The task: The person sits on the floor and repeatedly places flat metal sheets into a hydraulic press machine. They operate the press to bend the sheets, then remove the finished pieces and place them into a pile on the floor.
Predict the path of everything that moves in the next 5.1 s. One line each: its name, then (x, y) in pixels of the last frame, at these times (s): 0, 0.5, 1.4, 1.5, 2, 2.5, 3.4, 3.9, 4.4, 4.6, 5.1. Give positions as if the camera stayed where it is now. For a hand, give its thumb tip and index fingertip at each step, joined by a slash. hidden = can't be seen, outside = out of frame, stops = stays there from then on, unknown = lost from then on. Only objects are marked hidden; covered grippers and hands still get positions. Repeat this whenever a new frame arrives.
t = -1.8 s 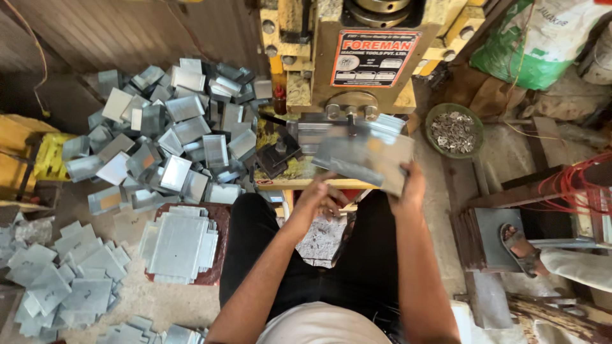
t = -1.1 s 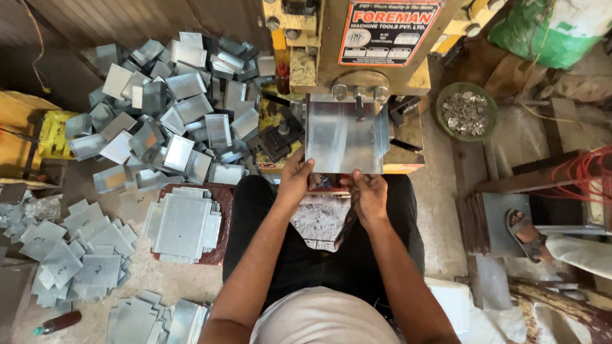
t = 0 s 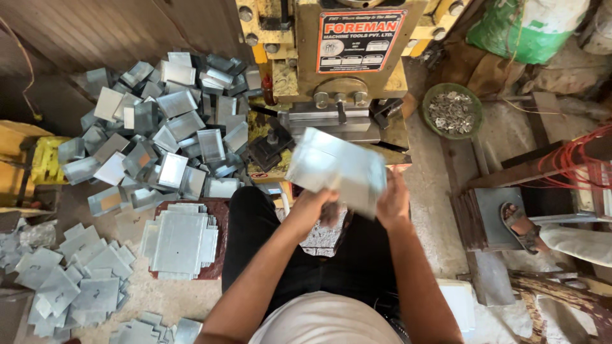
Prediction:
notched galvanized metal sheet: (338, 170) (327, 181) (335, 138) (338, 135) (344, 140) (326, 184) hidden hidden hidden hidden hidden
notched galvanized metal sheet: (180, 242) (180, 242) (180, 242) (180, 242) (180, 242) (180, 242) (180, 242) (176, 248) (226, 207) (301, 206) (340, 165)
left hand: (331, 193)/(337, 200) (278, 159)/(303, 169) (308, 167)/(298, 145) (308, 166)/(298, 145) (300, 159)/(302, 142) (303, 198)/(301, 210) (229, 243)/(222, 234) (179, 266)/(170, 286) (212, 229)/(207, 217) (269, 204)/(278, 198) (289, 177)/(295, 178)
right hand: (398, 169)/(379, 165) (371, 170)/(363, 154) (350, 165)/(375, 139) (354, 164)/(378, 139) (360, 153)/(376, 137) (359, 181)/(371, 163) (314, 221)/(308, 214) (314, 214)/(308, 211) (341, 193)/(316, 206) (372, 193)/(343, 197) (373, 188)/(372, 166)

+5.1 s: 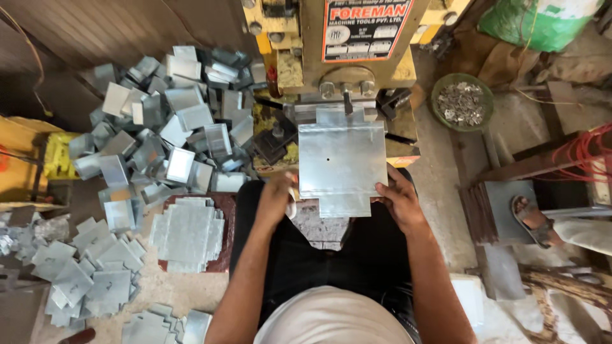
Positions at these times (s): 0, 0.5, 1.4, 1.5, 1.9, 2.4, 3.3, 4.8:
notched galvanized metal sheet: (342, 161) (328, 144) (338, 123) (338, 123) (351, 139) (329, 139) (333, 118) (333, 118)
left hand: (290, 173)/(296, 174) (293, 164)/(303, 166) (264, 154)/(301, 156) (265, 156)/(303, 153) (293, 171)/(322, 159) (288, 163)/(299, 162) (266, 156)/(294, 155) (325, 161)/(330, 164)
right hand: (377, 183)/(375, 161) (370, 158)/(374, 138) (401, 143)/(379, 140) (401, 132)/(376, 133) (369, 180)/(357, 176) (379, 160)/(378, 147) (399, 145)/(386, 138) (356, 166)/(348, 162)

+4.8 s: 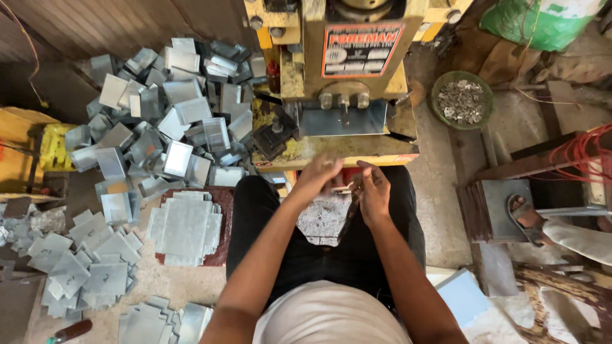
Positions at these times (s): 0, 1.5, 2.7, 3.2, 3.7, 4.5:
notched galvanized metal sheet: (343, 119) (345, 124) (273, 153) hidden hidden hidden
left hand: (336, 163)/(340, 166) (316, 154)/(300, 133) (251, 181)/(254, 175) (227, 219)/(216, 210) (203, 243)/(188, 247) (185, 238)/(191, 245)
right hand: (366, 168)/(358, 164) (364, 152)/(379, 135) (340, 217)/(335, 176) (315, 221)/(307, 211) (316, 214)/(310, 208) (320, 207)/(315, 207)

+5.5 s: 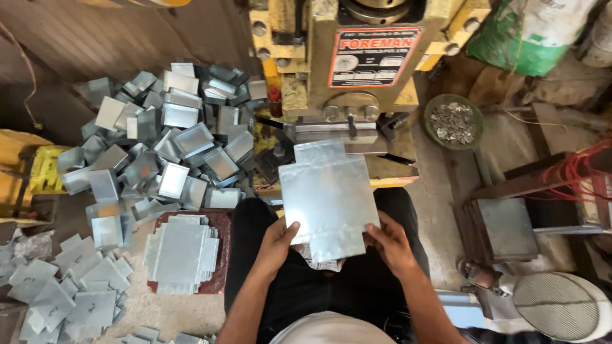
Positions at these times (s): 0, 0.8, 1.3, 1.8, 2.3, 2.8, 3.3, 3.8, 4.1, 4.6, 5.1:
notched galvanized metal sheet: (328, 204) (345, 177) (341, 172) (348, 155) (352, 181) (347, 171) (343, 168) (344, 160) (353, 171) (340, 162) (338, 161)
left hand: (299, 223)/(303, 218) (311, 203)/(314, 194) (303, 190)/(311, 185) (284, 183)/(308, 178) (324, 209)/(344, 203) (318, 199)/(318, 190) (300, 186)/(312, 189) (290, 177)/(321, 182) (322, 195)/(327, 184) (314, 188)/(310, 172) (318, 201)/(321, 201)
right hand: (369, 227)/(362, 215) (381, 205)/(387, 183) (393, 182)/(381, 169) (414, 172)/(388, 169) (360, 290)/(339, 277) (386, 199)/(395, 178) (398, 179)/(382, 172) (388, 154)/(374, 158) (369, 197)/(370, 182) (351, 191)/(345, 195) (348, 191)/(341, 195)

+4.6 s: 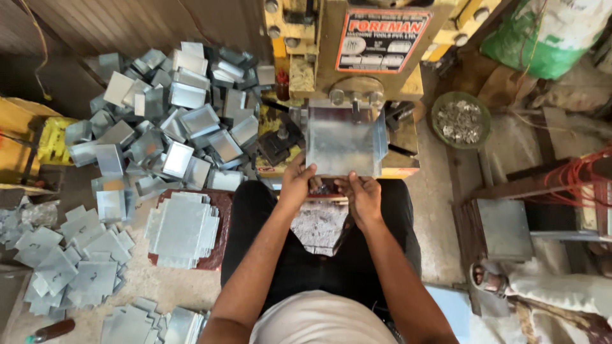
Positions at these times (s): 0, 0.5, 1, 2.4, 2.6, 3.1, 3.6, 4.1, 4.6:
notched galvanized metal sheet: (343, 142) (341, 142) (348, 133) (345, 133) (347, 132) (348, 177) (192, 98) (188, 114) (188, 114)
notched galvanized metal sheet: (182, 229) (182, 229) (182, 229) (182, 229) (182, 229) (182, 229) (182, 229) (176, 233) (140, 203)
left hand: (315, 168)/(312, 152) (318, 181)/(321, 182) (346, 170)/(340, 165) (315, 156)/(302, 135) (319, 153)/(298, 130) (303, 188)/(312, 203) (185, 159)/(199, 151) (214, 234)/(197, 225) (133, 221)/(122, 209)
right hand: (352, 174)/(346, 177) (349, 173)/(342, 176) (370, 174)/(360, 169) (361, 156)/(380, 132) (362, 157)/(391, 131) (381, 174)/(389, 161) (289, 224)/(280, 197) (305, 223)/(299, 212) (311, 222)/(304, 217)

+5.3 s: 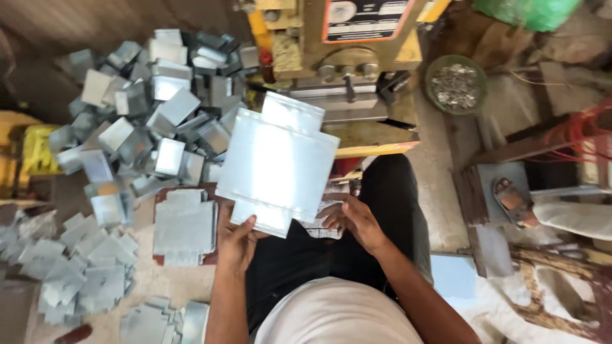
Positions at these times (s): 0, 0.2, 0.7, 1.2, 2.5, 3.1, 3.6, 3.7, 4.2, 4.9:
notched galvanized metal sheet: (277, 164) (314, 156) (341, 139) (338, 139) (339, 152) (338, 138) (336, 138) (337, 138) (354, 127) (336, 127)
left hand: (255, 219)/(242, 193) (290, 203)/(280, 181) (298, 170)/(304, 177) (299, 165)/(304, 171) (312, 165)/(307, 160) (302, 164)/(303, 155) (282, 157)/(303, 157) (278, 158)/(302, 156) (304, 160)/(322, 150) (310, 159)/(308, 149)
right hand: (344, 203)/(327, 195) (354, 199)/(347, 178) (380, 165)/(379, 144) (384, 155)/(382, 140) (403, 181)/(398, 176) (377, 162)/(379, 144) (399, 148)/(372, 147) (405, 146)/(374, 149) (396, 134)/(388, 130) (349, 159)/(343, 162)

